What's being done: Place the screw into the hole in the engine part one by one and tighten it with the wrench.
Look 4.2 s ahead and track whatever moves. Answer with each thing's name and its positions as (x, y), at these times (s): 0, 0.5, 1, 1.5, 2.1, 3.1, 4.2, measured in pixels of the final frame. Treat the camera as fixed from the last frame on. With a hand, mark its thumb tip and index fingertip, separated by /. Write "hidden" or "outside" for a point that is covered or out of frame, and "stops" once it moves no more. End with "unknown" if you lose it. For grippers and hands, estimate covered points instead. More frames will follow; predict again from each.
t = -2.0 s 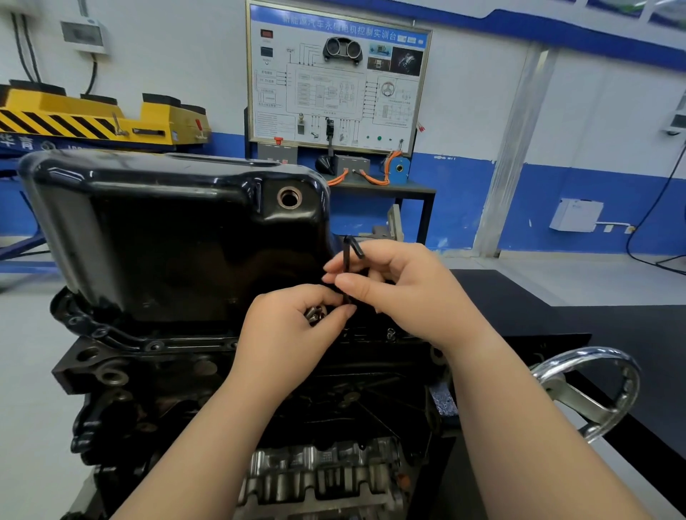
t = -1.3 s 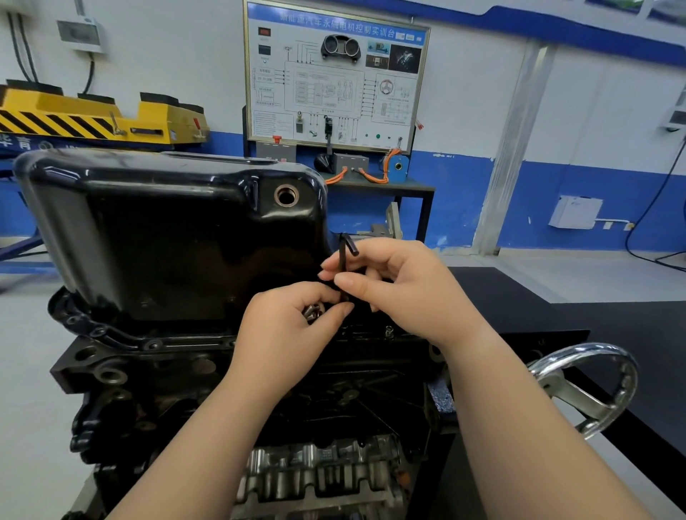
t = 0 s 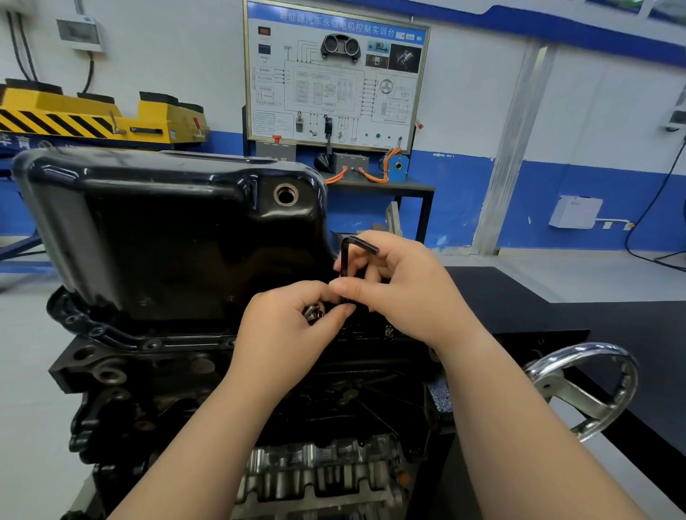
black L-shaped hex wrench: (344, 263) (351, 263) (346, 267) (358, 253) (367, 254) (358, 234) (274, 346)
handful of silver screws: (313, 312) (315, 313) (315, 313) (315, 313) (315, 313) (285, 337) (262, 400)
left hand: (351, 306)/(354, 303) (351, 305)/(361, 303) (352, 306)/(351, 306) (349, 306)/(352, 306) (352, 310)/(353, 310) (297, 269)/(320, 289) (268, 343)/(285, 365)
right hand: (330, 281)/(333, 268) (336, 281)/(332, 275) (374, 227)/(310, 242) (373, 237)/(335, 259) (376, 243)/(341, 262) (323, 232)/(311, 245) (265, 353)/(271, 372)

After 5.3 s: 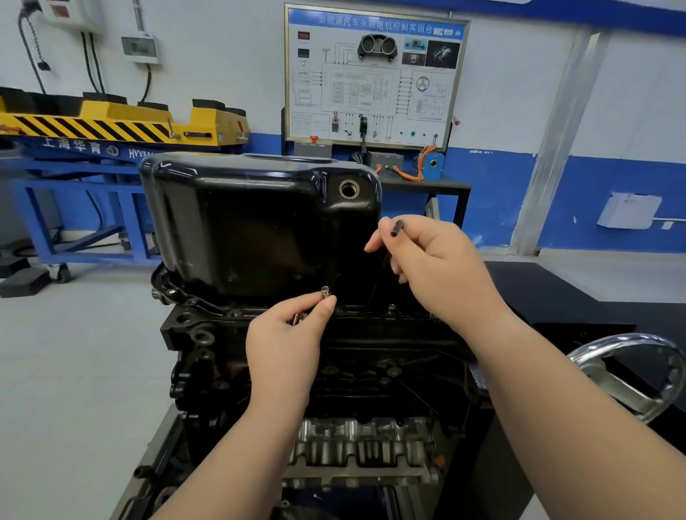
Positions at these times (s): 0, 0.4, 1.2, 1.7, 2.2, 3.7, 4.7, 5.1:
black L-shaped hex wrench: (394, 233) (387, 235) (357, 236) (358, 221) (364, 240) (368, 240) (357, 228) (354, 240)
handful of silver screws: (300, 317) (306, 318) (307, 296) hidden hidden hidden (317, 294) (318, 296)
silver socket screw: (325, 292) (332, 292) (333, 290) (339, 297) (340, 295) (339, 297) (340, 302) hidden
left hand: (332, 292)/(329, 281) (339, 293)/(336, 285) (339, 289)/(340, 294) (344, 292)/(342, 294) (343, 288)/(336, 289) (341, 293)/(336, 294) (347, 286)/(337, 280) (345, 288)/(343, 285)
right hand: (382, 217)/(364, 248) (407, 193)/(385, 220) (353, 200)/(352, 233) (350, 212)/(352, 242) (359, 212)/(356, 242) (361, 213)/(359, 242) (335, 231)/(356, 250) (343, 253)/(327, 248)

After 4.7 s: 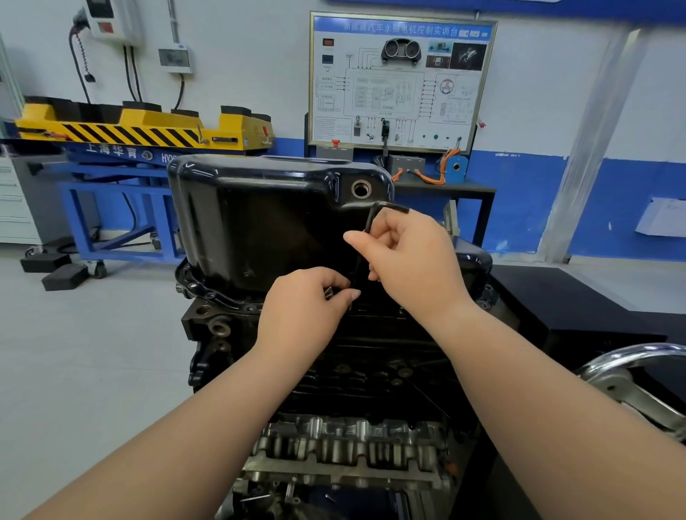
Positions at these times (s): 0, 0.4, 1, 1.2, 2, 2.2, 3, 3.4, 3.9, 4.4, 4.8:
black L-shaped hex wrench: (369, 227) (365, 239) (359, 229) (368, 229) (362, 231) (358, 236) (358, 232) (356, 233) (355, 234) (350, 235) (366, 233)
handful of silver screws: (329, 292) (330, 293) (329, 288) (330, 287) (329, 278) (327, 280) (327, 278) (329, 277) (329, 282) stops
left hand: (359, 285)/(349, 278) (357, 286)/(355, 284) (358, 280)/(361, 283) (362, 277)/(365, 286) (365, 265)/(367, 280) (366, 271)/(361, 275) (366, 273)/(357, 279) (356, 274)/(360, 283) (363, 274)/(360, 284) (361, 277)/(360, 284) (368, 281)/(360, 280)
right hand: (346, 230)/(367, 249) (354, 251)/(338, 246) (339, 248)/(347, 251) (359, 243)/(337, 218) (355, 243)/(330, 225) (343, 245)/(337, 244) (342, 244)/(349, 244) (350, 247)/(330, 233) (336, 248)/(347, 250) (345, 234)/(330, 221) (348, 243)/(361, 243)

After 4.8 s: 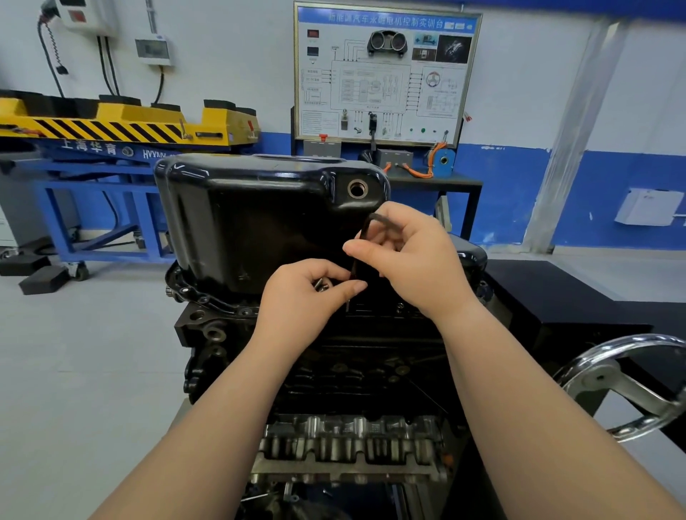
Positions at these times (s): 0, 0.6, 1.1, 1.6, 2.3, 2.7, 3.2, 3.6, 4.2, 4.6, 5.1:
black L-shaped hex wrench: (363, 233) (356, 240) (355, 241) (356, 238) (355, 239) (365, 241) (351, 238) (356, 239) (363, 238) (360, 238) (355, 242)
right hand: (345, 244)/(358, 243) (347, 253)/(340, 251) (352, 258)/(330, 250) (348, 254)/(336, 240) (348, 252)/(332, 230) (342, 259)/(345, 244) (345, 257)/(337, 240) (349, 254)/(337, 230) (344, 255)/(338, 234) (342, 257)/(348, 242) (350, 253)/(338, 236)

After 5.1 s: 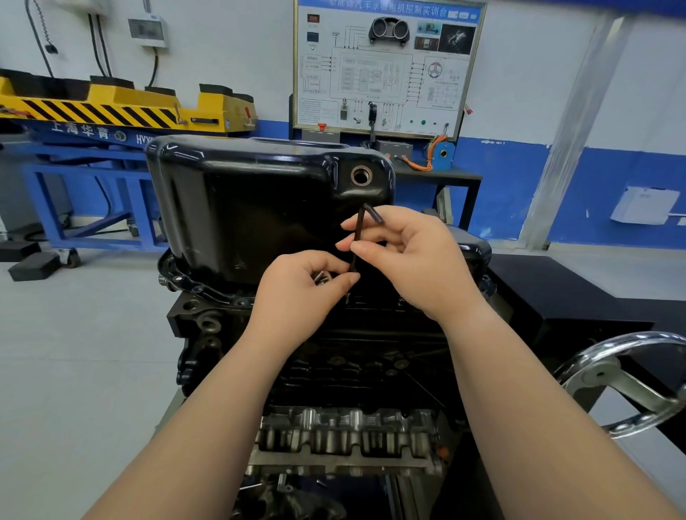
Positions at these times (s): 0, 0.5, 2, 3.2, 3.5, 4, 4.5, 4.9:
right hand: (351, 243)/(340, 225) (351, 246)/(337, 219) (350, 249)/(335, 227) (344, 249)/(338, 233) (344, 250)/(341, 237) (351, 248)/(337, 233) (344, 248)/(342, 235) (345, 253)/(346, 241)

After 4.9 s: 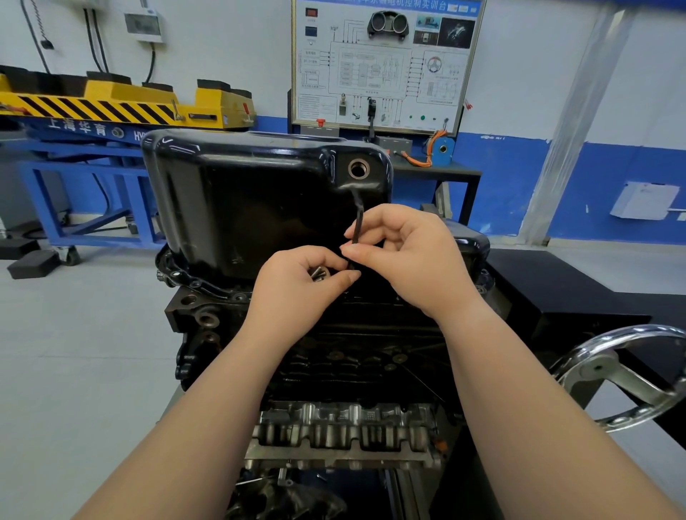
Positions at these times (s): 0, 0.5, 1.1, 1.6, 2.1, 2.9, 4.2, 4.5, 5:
black L-shaped hex wrench: (357, 227) (358, 231) (352, 235) (351, 237) (358, 223) (360, 228) (273, 357) (338, 333) (306, 359)
handful of silver screws: (319, 273) (320, 273) (320, 273) (319, 273) (318, 274) (304, 271) (252, 362) (254, 366) (249, 370)
silver socket screw: hidden hidden hidden hidden hidden hidden hidden (299, 347) (271, 368)
left hand: (361, 269)/(358, 269) (359, 268)/(359, 268) (357, 269)/(354, 272) (353, 271)/(352, 275) (351, 270)/(349, 274) (343, 263)/(345, 273) (267, 330)/(270, 336) (261, 333)/(258, 339) (251, 334)/(258, 334)
right hand: (343, 247)/(344, 235) (348, 243)/(337, 235) (365, 233)/(346, 215) (377, 203)/(322, 216) (361, 210)/(336, 224) (348, 240)/(331, 231) (262, 346)/(248, 352) (309, 323)/(298, 342) (279, 349)/(265, 362)

